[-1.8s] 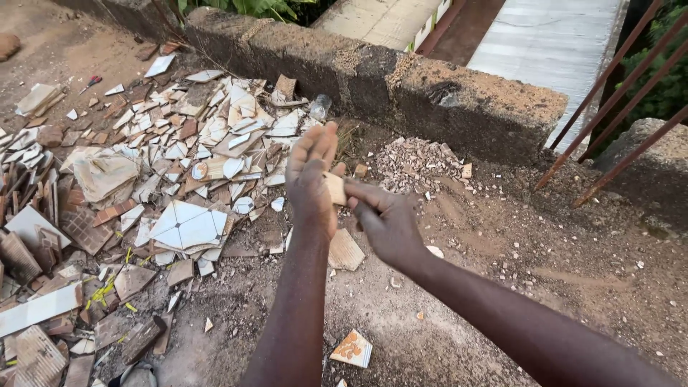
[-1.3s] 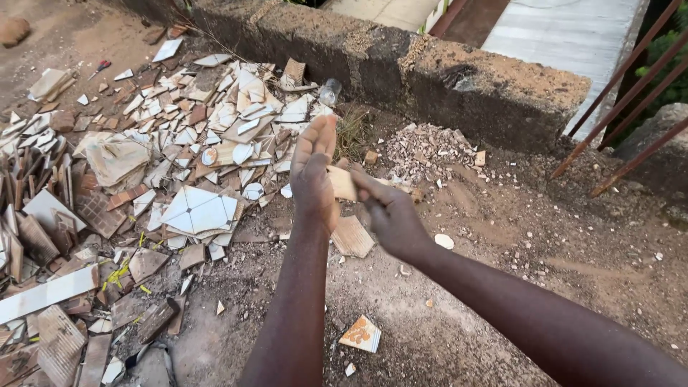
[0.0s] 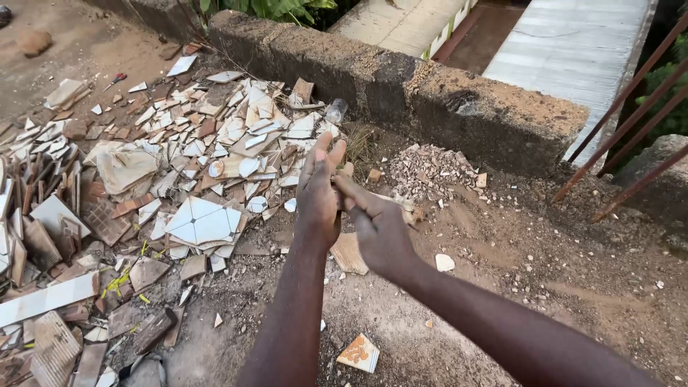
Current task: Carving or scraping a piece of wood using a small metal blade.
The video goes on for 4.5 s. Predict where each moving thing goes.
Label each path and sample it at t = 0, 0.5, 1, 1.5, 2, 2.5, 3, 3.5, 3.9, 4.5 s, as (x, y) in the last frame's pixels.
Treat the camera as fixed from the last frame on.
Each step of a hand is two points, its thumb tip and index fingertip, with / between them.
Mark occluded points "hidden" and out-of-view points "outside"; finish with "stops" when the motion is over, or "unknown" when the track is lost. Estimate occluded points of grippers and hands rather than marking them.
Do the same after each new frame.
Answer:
pale wooden stick: (396, 206) (343, 191) (390, 200) (375, 194) (402, 198) (371, 196) (342, 194) (347, 196) (346, 198) (367, 203)
small dark scraping tool: (340, 183) (347, 174) (337, 180) (338, 182) (344, 177) (348, 181) (352, 185) (355, 188) (354, 193) (377, 196)
left hand: (320, 152)/(326, 136) (310, 146)/(314, 127) (312, 149)/(314, 131) (327, 162)/(318, 127) (337, 165)/(329, 125) (324, 144)/(319, 123) (311, 144)/(309, 122) (324, 166)/(306, 130) (312, 166)/(301, 135) (329, 170)/(333, 167)
right hand: (356, 198)/(342, 175) (356, 191)/(342, 168) (351, 203)/(334, 184) (351, 209)/(335, 175) (358, 194)/(340, 168) (355, 175)/(335, 154) (349, 186)/(332, 162) (359, 196)/(343, 180) (359, 215)/(346, 190) (382, 198)/(372, 180)

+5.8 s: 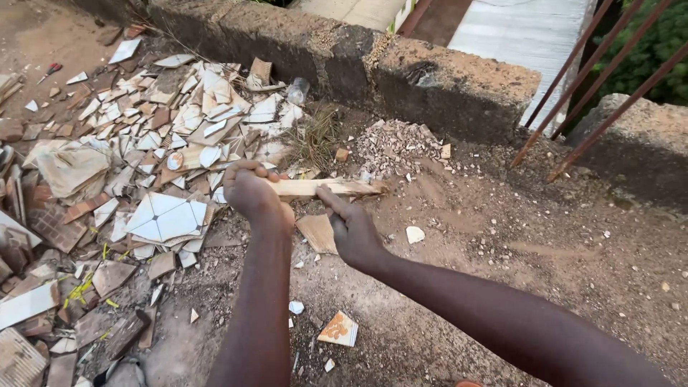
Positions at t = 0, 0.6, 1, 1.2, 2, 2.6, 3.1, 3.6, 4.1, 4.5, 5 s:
pale wooden stick: (323, 188) (326, 191) (331, 191) (322, 188) (334, 194) (337, 199) (324, 204) (317, 198) (331, 196) (319, 198) (320, 199)
small dark scraping tool: (324, 196) (330, 193) (313, 197) (327, 185) (306, 194) (310, 201) (342, 202) (331, 192) (300, 189) (329, 191) (332, 193)
left hand: (258, 170)/(257, 164) (270, 175)/(270, 166) (272, 173)/(270, 165) (278, 162)/(280, 156) (280, 157)/(269, 129) (285, 177)/(264, 133) (291, 184)/(269, 131) (280, 167)/(260, 127) (255, 166)/(238, 138) (278, 164)/(259, 128) (271, 174)/(273, 154)
right hand: (336, 207)/(326, 190) (334, 206)/(324, 182) (324, 211)/(313, 184) (329, 198)/(325, 178) (325, 210)/(310, 181) (325, 213)/(312, 183) (346, 207)/(330, 186) (336, 203)/(322, 181) (320, 212)/(298, 182) (338, 195)/(327, 183) (334, 201)/(322, 197)

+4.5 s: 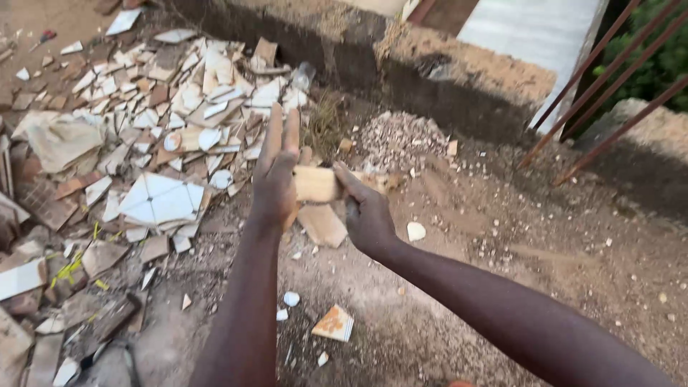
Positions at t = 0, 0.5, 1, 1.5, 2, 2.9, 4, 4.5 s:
small dark scraping tool: (341, 177) (343, 181) (324, 165) (326, 159) (355, 131) (323, 192) (332, 175) (336, 169)
left hand: (291, 146)/(271, 108) (281, 158)/(285, 137) (275, 141)/(277, 129) (285, 140)/(291, 141) (325, 141)/(321, 139) (283, 152)/(276, 119) (294, 151)/(284, 119) (291, 142)/(277, 121)
right hand: (349, 183)/(339, 169) (344, 189)/(331, 184) (335, 164)/(317, 142) (341, 174)/(337, 166) (370, 119)/(359, 123) (323, 220)/(321, 181) (330, 186)/(327, 162) (339, 185)/(339, 172)

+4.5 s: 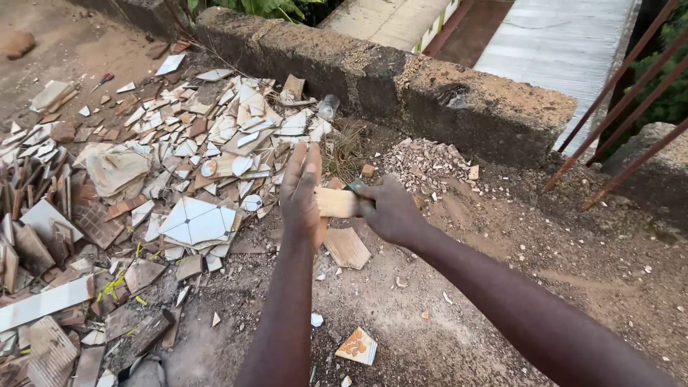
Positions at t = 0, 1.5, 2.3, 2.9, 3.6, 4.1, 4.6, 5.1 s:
pale wooden stick: (346, 203) (363, 202) (341, 195) (392, 201) (406, 204) (373, 198) (350, 199) (354, 204)
small dark scraping tool: (356, 188) (335, 198) (348, 179) (338, 182) (343, 173) (339, 189) (360, 185) (364, 188)
left hand: (314, 163)/(301, 143) (311, 164)/(306, 144) (316, 169)/(294, 146) (313, 170)/(296, 148) (323, 165)/(312, 139) (316, 173)/(300, 141) (329, 171)/(311, 140) (323, 169)/(311, 141)
right hand: (358, 204)/(359, 191) (339, 209)/(330, 184) (355, 190)/(348, 163) (350, 197)/(338, 171) (354, 184)/(342, 160) (350, 203)/(338, 175) (367, 196)/(362, 171) (374, 200)/(364, 182)

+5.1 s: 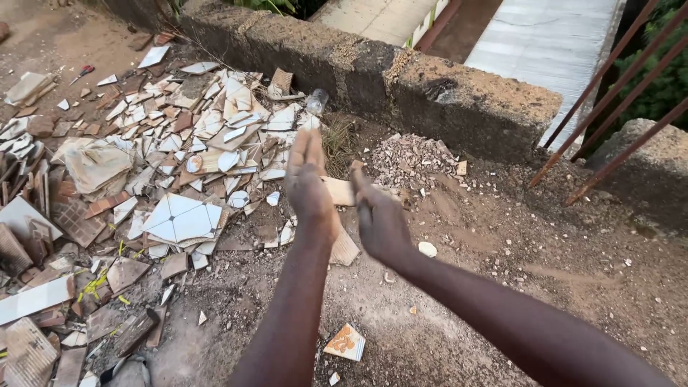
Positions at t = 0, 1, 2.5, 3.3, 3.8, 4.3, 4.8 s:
pale wooden stick: (346, 192) (352, 188) (355, 187) (346, 187) (350, 187) (359, 181) (324, 180)
small dark scraping tool: (356, 176) (365, 178) (363, 181) (353, 184) (361, 167) (335, 175) (329, 162)
left hand: (314, 156)/(301, 128) (305, 153)/(299, 128) (313, 158)/(314, 160) (314, 158)/(315, 153) (325, 147)/(320, 128) (308, 143)/(300, 122) (308, 142)/(319, 149)
right hand: (366, 188)/(356, 170) (372, 185)/(362, 172) (367, 185)/(358, 173) (364, 191)/(360, 174) (367, 174)/(357, 154) (343, 193)/(335, 163) (334, 161)/(323, 143)

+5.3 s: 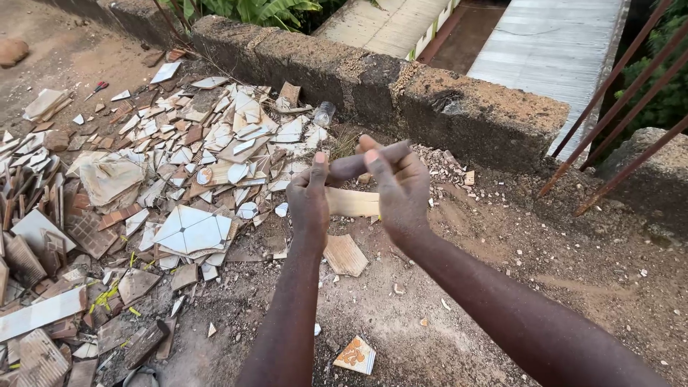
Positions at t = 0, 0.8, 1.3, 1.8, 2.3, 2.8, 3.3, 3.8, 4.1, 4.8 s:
pale wooden stick: (360, 203) (367, 202) (371, 206) (352, 207) (374, 205) (345, 204) (385, 199) (378, 198) (382, 199) (396, 203)
small dark scraping tool: (365, 161) (350, 194) (345, 204) (365, 188) (350, 199) (355, 180) (347, 184) (343, 184) (345, 182) (341, 185)
left hand: (319, 161)/(334, 176) (313, 167)/(318, 152) (319, 172)/(312, 147) (333, 174)/(323, 148) (326, 172)/(323, 149) (330, 173)/(327, 151) (322, 163)/(313, 146) (317, 167)/(309, 149) (321, 165)/(312, 144) (317, 165)/(309, 149)
right hand: (376, 156)/(372, 149) (350, 198)/(344, 190) (342, 220)/(341, 206) (367, 185)/(363, 176) (349, 210)/(347, 187) (358, 182)/(354, 171) (349, 195)/(346, 171) (346, 201)/(341, 179) (350, 201)/(343, 183) (347, 195)/(338, 177)

